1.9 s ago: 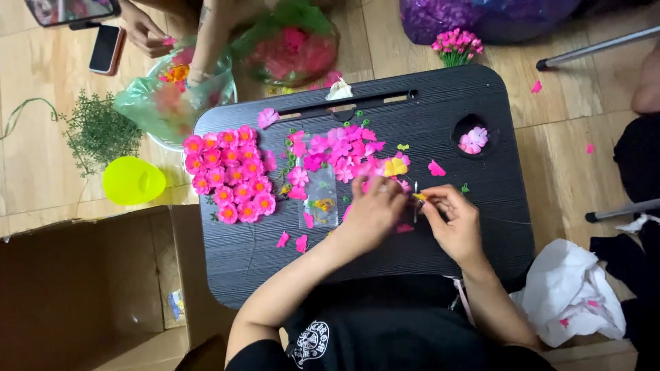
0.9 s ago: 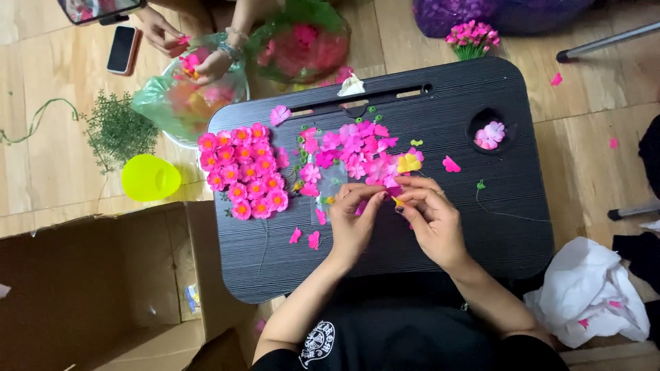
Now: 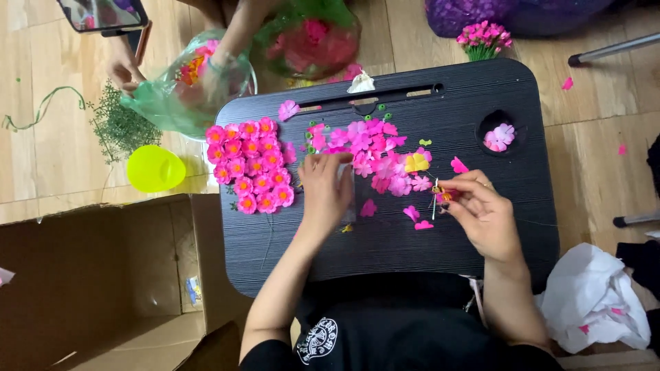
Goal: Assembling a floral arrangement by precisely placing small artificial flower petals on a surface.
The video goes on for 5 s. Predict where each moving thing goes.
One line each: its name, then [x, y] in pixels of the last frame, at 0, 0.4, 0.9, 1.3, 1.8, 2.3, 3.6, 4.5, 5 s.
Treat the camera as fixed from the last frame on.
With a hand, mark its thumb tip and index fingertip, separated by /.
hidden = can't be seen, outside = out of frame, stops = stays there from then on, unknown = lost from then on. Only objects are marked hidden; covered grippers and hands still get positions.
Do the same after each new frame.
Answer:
panel of pink artificial flowers: [250, 166] [250, 166] [250, 166] [250, 166] [250, 166] [250, 166] [250, 166] [250, 166] [230, 135]
pink flower with yellow center: [441, 195] [431, 201] [395, 204] [397, 203] [409, 198] [413, 206] [339, 226] [280, 223] [237, 196]
left hand: [353, 170]/[355, 159] [377, 172]/[370, 170] [383, 198]/[378, 201] [390, 208]/[389, 207] [397, 199]/[400, 205] [354, 125]/[348, 119] [329, 216]/[336, 217] [235, 186]/[225, 186] [230, 184]/[224, 176]
right hand: [443, 202]/[440, 185] [430, 205]/[427, 193] [399, 210]/[395, 204] [401, 210]/[400, 194] [409, 200]/[409, 199] [412, 206]/[408, 199] [344, 224]/[337, 226] [292, 217]/[283, 219] [249, 188]/[235, 192]

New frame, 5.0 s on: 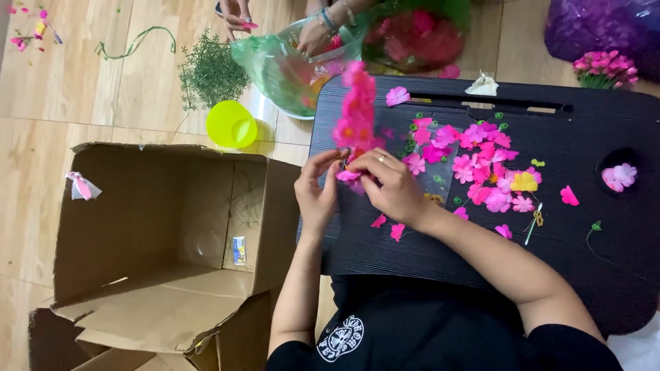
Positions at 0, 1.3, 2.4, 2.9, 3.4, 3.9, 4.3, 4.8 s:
panel of pink artificial flowers: [355, 113] [383, 133] [339, 142] [331, 137] [343, 136] stops
pink flower with yellow center: hidden hidden hidden hidden hidden hidden [539, 172] [529, 196]
left hand: [340, 162]/[338, 153] [346, 179]/[351, 172] [290, 164]/[292, 157] [307, 155]/[297, 148] [383, 180]/[386, 166] [422, 206]/[431, 202] [466, 178]/[475, 176] [489, 165]/[493, 162]
right hand: [360, 171]/[349, 172] [361, 182]/[351, 184] [391, 207]/[390, 200] [598, 193]/[593, 189] [532, 200]/[528, 193] [505, 183]/[499, 171] [534, 179]/[531, 169] [530, 204]/[527, 190]

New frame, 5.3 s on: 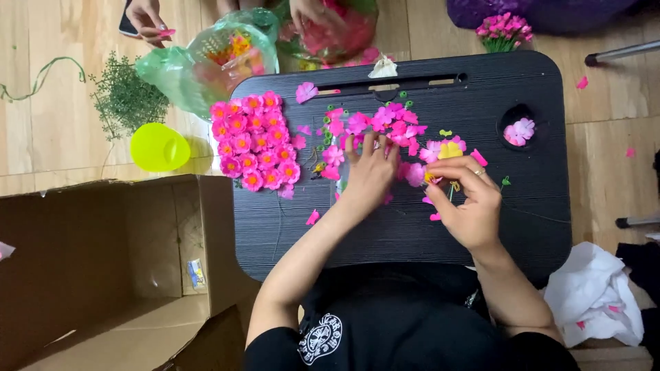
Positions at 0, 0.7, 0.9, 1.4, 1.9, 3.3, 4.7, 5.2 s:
pink flower with yellow center: [430, 177] [405, 177] [404, 179] [417, 168] hidden [360, 184] [375, 185] [373, 195]
left hand: [393, 157]/[396, 150] [392, 172]/[400, 168] [391, 170]/[400, 165] [359, 177]/[366, 172] [244, 204]/[239, 195] [351, 182]/[356, 172] [341, 144]/[346, 133] [364, 183]/[370, 174]
right hand: [427, 182]/[429, 172] [404, 181]/[405, 175] [404, 181]/[403, 176] [421, 173]/[419, 168] [372, 156]/[371, 154] [359, 189]/[357, 182] [383, 188]/[374, 178] [378, 193]/[373, 190]

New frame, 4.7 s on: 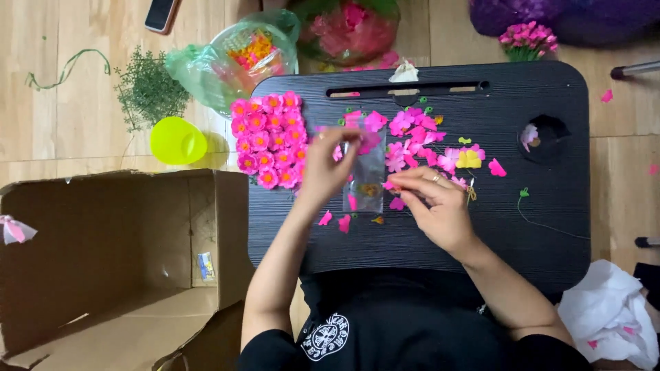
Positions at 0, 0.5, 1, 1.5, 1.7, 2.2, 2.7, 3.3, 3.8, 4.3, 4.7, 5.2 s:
pink flower with yellow center: [391, 187] [388, 196] [395, 183] [401, 194] [400, 188] [464, 186] [497, 189] [523, 206] [525, 217] [470, 212] [433, 196] [439, 186]
left hand: [358, 144]/[364, 133] [379, 184]/[386, 175] [388, 186]/[394, 180] [383, 189]/[396, 188] [379, 183]/[378, 177] [377, 170]/[389, 159] [425, 175]/[433, 166] [444, 190]/[442, 184] [447, 193]/[446, 177] [434, 168]/[427, 162] [428, 182]/[422, 165] [387, 156]/[391, 146]
right hand: [399, 190]/[390, 180] [393, 195]/[389, 192] [397, 190]/[392, 188] [399, 193]/[403, 182] [406, 188]/[398, 185] [465, 189]/[459, 181] [495, 194]/[495, 184] [519, 209]/[518, 201] [522, 219]/[516, 212] [469, 214]/[464, 208] [433, 201]/[425, 193] [441, 191]/[432, 182]

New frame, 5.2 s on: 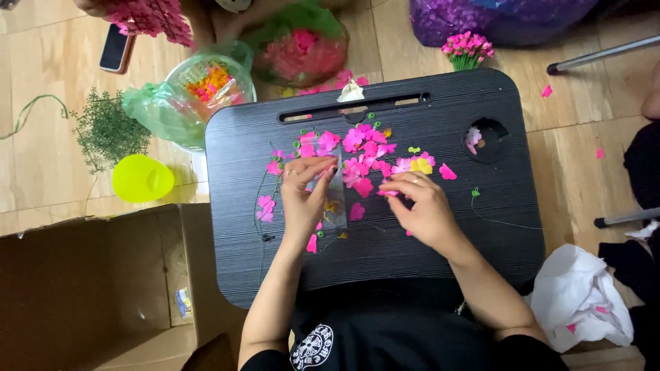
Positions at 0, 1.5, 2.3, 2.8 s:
pink flower with yellow center: [388, 192] [364, 202] [240, 151] [250, 144]
left hand: [336, 170]/[337, 161] [356, 197]/[360, 189] [244, 155]/[242, 153] [249, 171]/[230, 156]
right hand: [390, 196]/[380, 190] [368, 205]/[365, 198] [393, 210]/[387, 193] outside

